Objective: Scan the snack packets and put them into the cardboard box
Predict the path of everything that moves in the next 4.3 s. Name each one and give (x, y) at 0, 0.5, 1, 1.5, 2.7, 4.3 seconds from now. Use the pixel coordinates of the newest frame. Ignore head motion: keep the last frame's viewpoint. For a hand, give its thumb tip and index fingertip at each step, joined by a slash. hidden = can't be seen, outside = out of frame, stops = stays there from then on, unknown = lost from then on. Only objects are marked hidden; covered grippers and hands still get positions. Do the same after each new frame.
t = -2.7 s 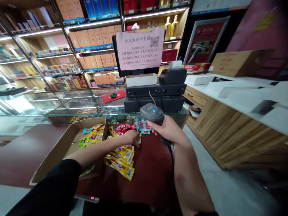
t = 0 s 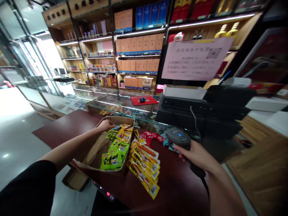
gray handheld barcode scanner: (180, 140) (202, 141) (205, 141) (195, 140) (170, 142) (159, 145)
light blue snack packet: hidden hidden (167, 139) (162, 149) (147, 129) (115, 126)
left hand: (115, 129)/(114, 128) (149, 133)/(147, 131) (166, 144)/(163, 140) (161, 148)/(161, 145) (148, 128)/(146, 126) (117, 123)/(113, 124)
right hand: (173, 146)/(176, 147) (194, 146)/(194, 147) (198, 147)/(197, 148) (190, 147)/(190, 149) (167, 150)/(168, 151) (155, 152)/(155, 150)

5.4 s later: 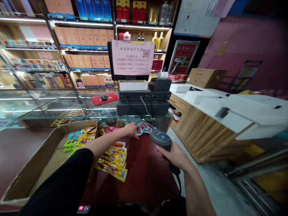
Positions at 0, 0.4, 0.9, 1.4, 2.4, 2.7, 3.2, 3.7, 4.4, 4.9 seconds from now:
gray handheld barcode scanner: (162, 141) (160, 149) (130, 143) (121, 139) (102, 138) (104, 137) (109, 140) (149, 145) (157, 148) (142, 143)
light blue snack packet: (139, 130) (137, 131) (112, 129) (105, 131) (73, 130) (75, 132) stops
light blue snack packet: hidden hidden hidden hidden hidden hidden hidden (127, 136) (129, 137) (123, 126)
left hand: (137, 139)/(139, 128) (134, 136)/(135, 133) (110, 129)/(109, 128) (102, 132)/(101, 129) (73, 126)/(71, 126) (75, 128)/(72, 128) (82, 124)/(79, 124) (128, 134)/(127, 130) (127, 142)/(130, 137) (122, 120)/(123, 124)
right hand: (156, 146)/(160, 148) (154, 154)/(158, 155) (126, 150)/(129, 150) (116, 147)/(117, 144) (97, 146)/(99, 140) (97, 146)/(99, 138) (104, 148)/(104, 141) (144, 151)/(146, 148) (151, 153)/(151, 150) (137, 149)/(138, 145)

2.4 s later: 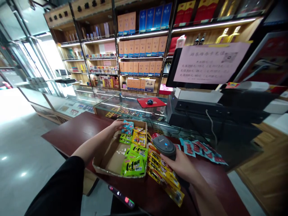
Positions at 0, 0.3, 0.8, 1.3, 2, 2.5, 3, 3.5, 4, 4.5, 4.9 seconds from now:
gray handheld barcode scanner: (165, 148) (165, 147) (174, 153) (234, 185) (251, 197) (220, 176) (188, 159) (185, 157) (168, 152) (167, 151) (181, 156)
light blue snack packet: hidden hidden hidden (180, 152) (181, 155) (182, 141) (163, 138) (160, 138) (128, 125) (127, 129) (127, 129)
left hand: (128, 124)/(126, 123) (128, 125)/(125, 125) (137, 124)/(134, 123) (183, 151)/(180, 145) (177, 159)/(180, 154) (183, 134)/(182, 139) (165, 140)/(159, 136) (161, 140)/(156, 135) (130, 123)/(126, 122) unknown
right hand: (160, 154)/(159, 148) (159, 154)/(158, 146) (169, 161)/(166, 152) (226, 190)/(225, 186) (242, 201)/(235, 193) (214, 182)/(211, 175) (183, 165)/(181, 161) (179, 164)/(178, 160) (163, 160)/(163, 155) (161, 158)/(162, 154) (176, 163)/(175, 158)

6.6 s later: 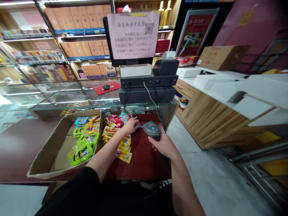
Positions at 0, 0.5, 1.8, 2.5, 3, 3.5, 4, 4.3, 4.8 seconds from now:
gray handheld barcode scanner: (153, 131) (141, 131) (139, 129) (118, 125) (121, 125) (148, 130) (156, 134) (156, 137) (147, 134)
light blue snack packet: (138, 126) (123, 123) (112, 115) (78, 121) (79, 121) stops
light blue snack packet: hidden hidden hidden hidden hidden hidden (131, 124) (134, 124) (126, 119)
left hand: (138, 126)/(139, 126) (124, 121)/(125, 120) (112, 118)/(109, 115) (81, 120)/(77, 120) (89, 117)/(87, 116) (125, 124)/(127, 120) (131, 133)/(132, 124) (132, 128)/(133, 127) (127, 120)/(126, 118)
right hand: (149, 138)/(150, 137) (137, 138)/(139, 138) (134, 136)/(137, 136) (113, 133)/(116, 126) (116, 132)/(119, 127) (143, 136)/(145, 132) (152, 140)/(152, 136) (152, 143)/(152, 138) (144, 140)/(144, 135)

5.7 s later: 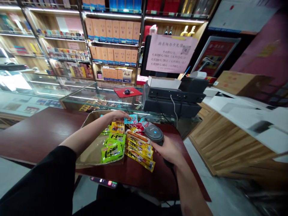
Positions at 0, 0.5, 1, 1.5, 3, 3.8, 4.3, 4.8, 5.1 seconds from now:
gray handheld barcode scanner: (154, 134) (135, 130) (136, 131) (167, 137) (182, 148) (172, 143) (147, 134) (137, 131) (147, 131)
light blue snack packet: (131, 119) (101, 116) (104, 119) (104, 119) (104, 119) (104, 119) hidden hidden hidden
light blue snack packet: hidden hidden hidden (157, 138) hidden (142, 119) (105, 115) (103, 118) (103, 118)
left hand: (132, 118)/(130, 118) (102, 114)/(99, 114) (102, 114)/(101, 112) (144, 124)/(142, 122) unknown
right hand: (151, 141)/(151, 138) (132, 137)/(132, 132) (133, 136)/(132, 131) (163, 142)/(162, 139) (180, 154)/(178, 149) (169, 149)/(168, 146) (144, 139)/(144, 136) (134, 136)/(135, 132) (144, 137)/(144, 134)

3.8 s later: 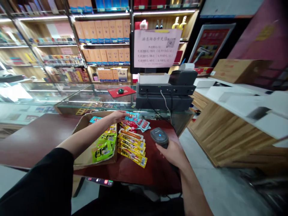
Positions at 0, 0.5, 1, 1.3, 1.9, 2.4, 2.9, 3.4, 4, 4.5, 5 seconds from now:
gray handheld barcode scanner: (160, 138) (135, 131) (127, 129) (136, 128) (170, 140) (174, 144) (176, 145) (174, 144) (148, 135) (136, 133) (147, 135)
light blue snack packet: (131, 116) (97, 117) (95, 119) (95, 119) (95, 119) (95, 119) (95, 119) (95, 119) hidden hidden hidden
light blue snack packet: hidden hidden hidden hidden (146, 127) (148, 127) (158, 130) (157, 129) (98, 116) (95, 119) (95, 119)
left hand: (132, 115)/(128, 115) (97, 114)/(94, 115) (93, 117)/(92, 115) (113, 116)/(113, 115) (141, 133)/(149, 124) (150, 129)/(150, 128) (161, 127)/(156, 128) (159, 125)/(155, 126) (101, 111)/(96, 112) (93, 118)/(89, 117) (122, 119)/(120, 118)
right hand: (158, 144)/(158, 141) (132, 137)/(134, 133) (123, 135)/(125, 130) (133, 135)/(134, 131) (168, 146)/(168, 142) (171, 150)/(172, 146) (173, 150)/(172, 146) (171, 149)/(171, 146) (145, 141)/(146, 142) (132, 138)/(136, 135) (144, 140)/(145, 139)

